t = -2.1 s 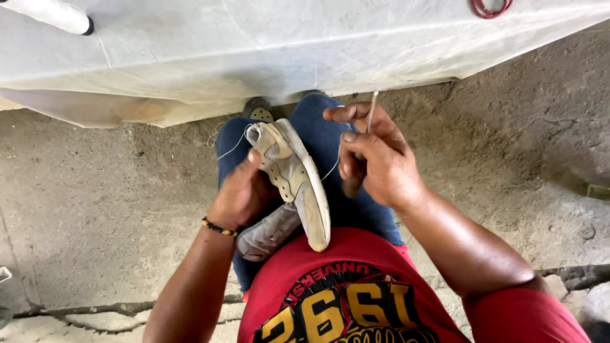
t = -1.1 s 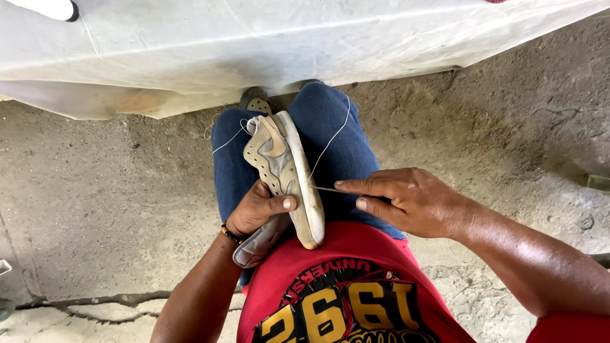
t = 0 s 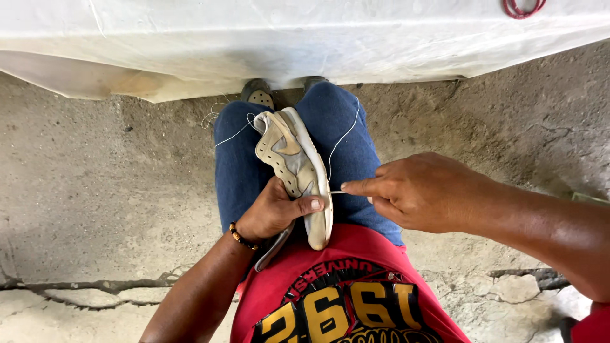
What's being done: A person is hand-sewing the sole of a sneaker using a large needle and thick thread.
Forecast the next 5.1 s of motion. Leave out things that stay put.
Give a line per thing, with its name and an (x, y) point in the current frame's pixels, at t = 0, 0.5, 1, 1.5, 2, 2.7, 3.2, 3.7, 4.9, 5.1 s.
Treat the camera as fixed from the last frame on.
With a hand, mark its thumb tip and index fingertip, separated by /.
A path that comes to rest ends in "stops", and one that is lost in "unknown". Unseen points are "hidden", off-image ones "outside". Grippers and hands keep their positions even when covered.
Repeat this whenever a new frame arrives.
beige and gray sneaker: (299, 173) (295, 169) (303, 165) (316, 166) (317, 166) (316, 166) (311, 168) (312, 170) (301, 171) (301, 171)
sewing awl with dark handle: (360, 194) (346, 190) (365, 174) (383, 166) (388, 167) (383, 174) (375, 177) (372, 182) (372, 180) (369, 174)
thick white thread: (340, 142) (340, 142) (340, 142) (351, 130) (276, 169) (239, 163) (240, 162) (244, 164) (340, 160) (340, 161)
left hand: (325, 203)/(323, 196) (321, 196)/(321, 190) (328, 186)/(319, 187) (303, 168)/(315, 165) (239, 171)/(247, 171) (317, 177)/(327, 178) (302, 192)/(311, 183) (316, 195)/(320, 189) (273, 172)/(262, 183) (269, 167)/(254, 183)
right hand: (375, 197)/(345, 189) (357, 195)/(331, 189) (373, 175)/(349, 173) (383, 171)/(363, 167) (384, 175)/(366, 170) (375, 178)/(361, 176) (373, 182)/(370, 178) (348, 194)/(382, 189) (368, 185)/(354, 179) (365, 173)/(356, 170)

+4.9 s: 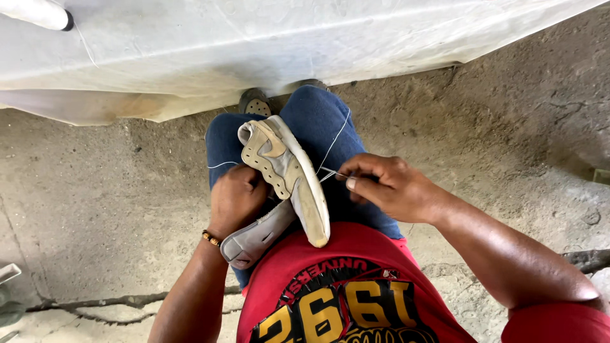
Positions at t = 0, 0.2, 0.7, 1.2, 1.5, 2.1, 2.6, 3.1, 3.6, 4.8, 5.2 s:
sewing awl with dark handle: (356, 178) (352, 173) (356, 177) (393, 174) (470, 116) (357, 197) (337, 178) (330, 189) (369, 149) (360, 192) (356, 209)
thick white thread: (327, 162) (327, 162) (327, 173) (343, 166) (370, 130) (326, 179) (327, 174) (319, 182) (332, 166) (318, 167) (318, 167)
left hand: (266, 180)/(256, 192) (260, 175)/(247, 193) (245, 179)/(236, 199) (213, 185)/(214, 205) (222, 191)/(224, 197) (278, 197)/(287, 190) (279, 191)/(277, 193) (239, 178)/(233, 195) (223, 169)/(216, 165) (302, 210)/(305, 188) (302, 208)/(306, 188)
right hand: (352, 184)/(339, 179) (348, 173)/(340, 170) (355, 177)/(344, 174) (387, 163)/(367, 157) (493, 90)/(491, 5) (337, 189)/(336, 194) (310, 206)/(332, 180) (307, 204)/(332, 196) (363, 155)/(356, 147) (373, 203)/(348, 182) (364, 215)/(337, 197)

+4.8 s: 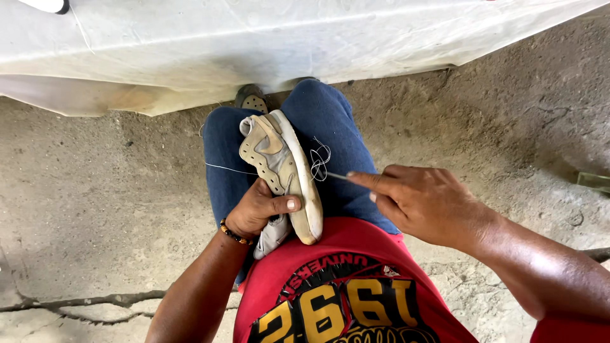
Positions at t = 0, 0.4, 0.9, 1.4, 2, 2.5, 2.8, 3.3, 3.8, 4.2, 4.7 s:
beige and gray sneaker: (286, 171) (286, 172) (287, 172) (288, 171) (286, 163) (295, 165) (309, 162) stops
sewing awl with dark handle: (362, 185) (359, 201) (355, 200) (354, 195) (342, 189) (355, 175) (375, 164) (377, 159) (377, 161) (370, 163) (369, 162)
thick white thread: (320, 162) (320, 162) (320, 162) (320, 162) (320, 162) (320, 162) (339, 142) (341, 144) (221, 170) (210, 169) (287, 174)
left hand: (303, 202)/(307, 181) (304, 200)/(307, 180) (303, 201)/(306, 182) (314, 202)/(314, 195) (316, 188)/(318, 186) (321, 182)/(323, 185) (279, 162)/(279, 171) (273, 174)/(269, 166) (292, 175)/(291, 170) (255, 161)/(267, 163) (258, 168)/(266, 168)
right hand: (375, 196)/(351, 175) (366, 207)/(340, 189) (357, 205)/(335, 191) (370, 201)/(340, 191) (353, 196)/(331, 192) (371, 179)/(343, 179) (377, 166)/(356, 167) (374, 161)/(354, 159) (369, 162)/(357, 159) (361, 167)/(351, 170) (358, 165)/(355, 174)

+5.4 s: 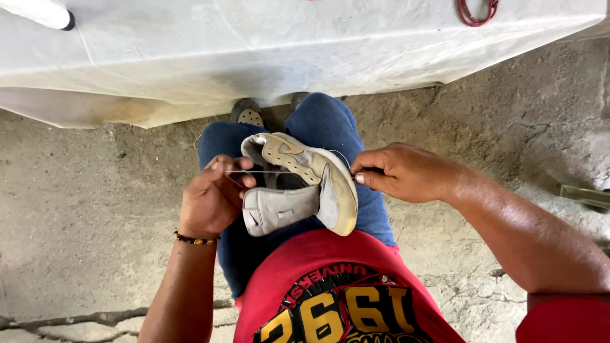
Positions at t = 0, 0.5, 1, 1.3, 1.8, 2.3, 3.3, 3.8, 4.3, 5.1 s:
beige and gray sneaker: (314, 172) (312, 175) (312, 175) (309, 175) (301, 180) (303, 179) (296, 183) stops
sewing awl with dark handle: (368, 172) (365, 176) (358, 181) (369, 180) (346, 187) (409, 187) (354, 185) (356, 186) (356, 190) (404, 166)
thick white thread: (262, 172) (229, 184) (219, 181) (222, 180) (332, 165) (361, 180) (332, 176) (332, 180) (333, 180) (343, 163)
left hand: (221, 165)/(230, 171) (314, 178)/(314, 184) (346, 158)/(341, 156) (328, 171)/(323, 163) (316, 191)/(312, 175) (304, 184)/(297, 182) (289, 187)/(286, 186) (290, 186)/(292, 186) (296, 177)/(291, 182) (290, 205)/(291, 179)
right hand: (357, 176)/(358, 180) (354, 181)/(357, 190) (364, 182)/(367, 185) (354, 182)/(378, 188) (348, 189)/(345, 206) (401, 169)/(400, 187) (351, 181)/(340, 178) (357, 187)/(346, 182) (356, 188)/(347, 186) (398, 163)/(384, 162)

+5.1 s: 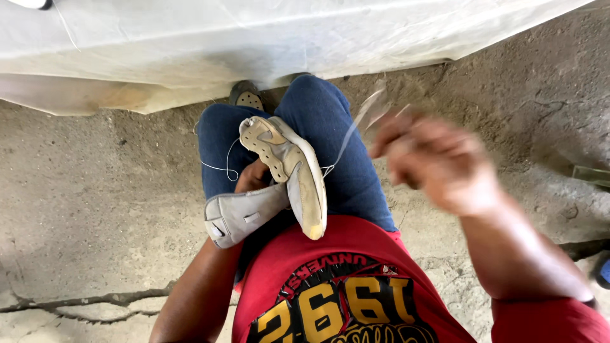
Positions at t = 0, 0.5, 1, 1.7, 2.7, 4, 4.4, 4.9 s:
beige and gray sneaker: (294, 171) (291, 172) (295, 173) (293, 173) (296, 171) (279, 156) (277, 155) (284, 152)
sewing awl with dark handle: (405, 152) (388, 190) (373, 197) (331, 181) (363, 168) (329, 169) (331, 171) (338, 165)
thick white thread: (341, 151) (327, 168) (334, 173) (326, 152) (331, 147) (324, 150) stops
left hand: (288, 194)/(289, 167) (252, 174)/(242, 182) (282, 185)/(286, 181) (272, 176)/(261, 182) (266, 149)/(283, 167) (288, 179)/(289, 158) (288, 179)/(288, 160) (299, 177)/(297, 155)
right hand: (399, 150)/(384, 149) (381, 181)/(385, 207) (360, 181)/(348, 193) (311, 200)/(336, 187) (335, 177)/(332, 171) (340, 178)/(317, 160) (344, 181)/(319, 165) (361, 172)/(332, 160)

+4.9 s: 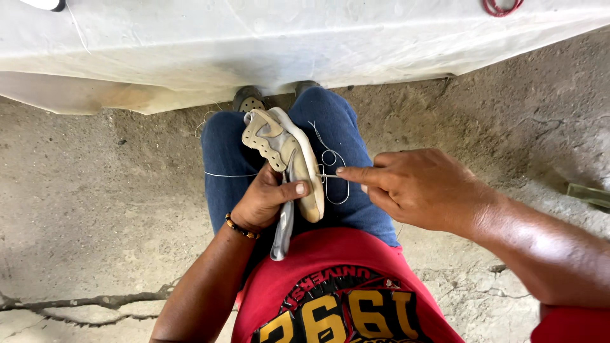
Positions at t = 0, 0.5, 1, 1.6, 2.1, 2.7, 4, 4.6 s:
beige and gray sneaker: (291, 161) (292, 160) (299, 155) (314, 160) (311, 160) (311, 160) (296, 165) (295, 169)
sewing awl with dark handle: (347, 178) (337, 177) (354, 156) (382, 152) (362, 161) (354, 155) (343, 181) (354, 165)
thick white thread: (331, 165) (331, 165) (331, 165) (261, 178) (224, 176) (205, 179) (243, 159) (333, 163)
left hand: (305, 187)/(303, 164) (320, 189)/(316, 171) (329, 169)/(324, 158) (264, 179)/(266, 177) (300, 162)/(306, 162) (301, 153)/(301, 154) (206, 160)/(193, 171) (250, 158)/(258, 155)
right hand: (369, 186)/(340, 172) (362, 179)/(334, 177) (352, 163)/(329, 161) (382, 151)/(362, 148) (362, 155)/(352, 164) (352, 154)/(359, 164) (318, 202)/(334, 185) (358, 165)/(346, 159)

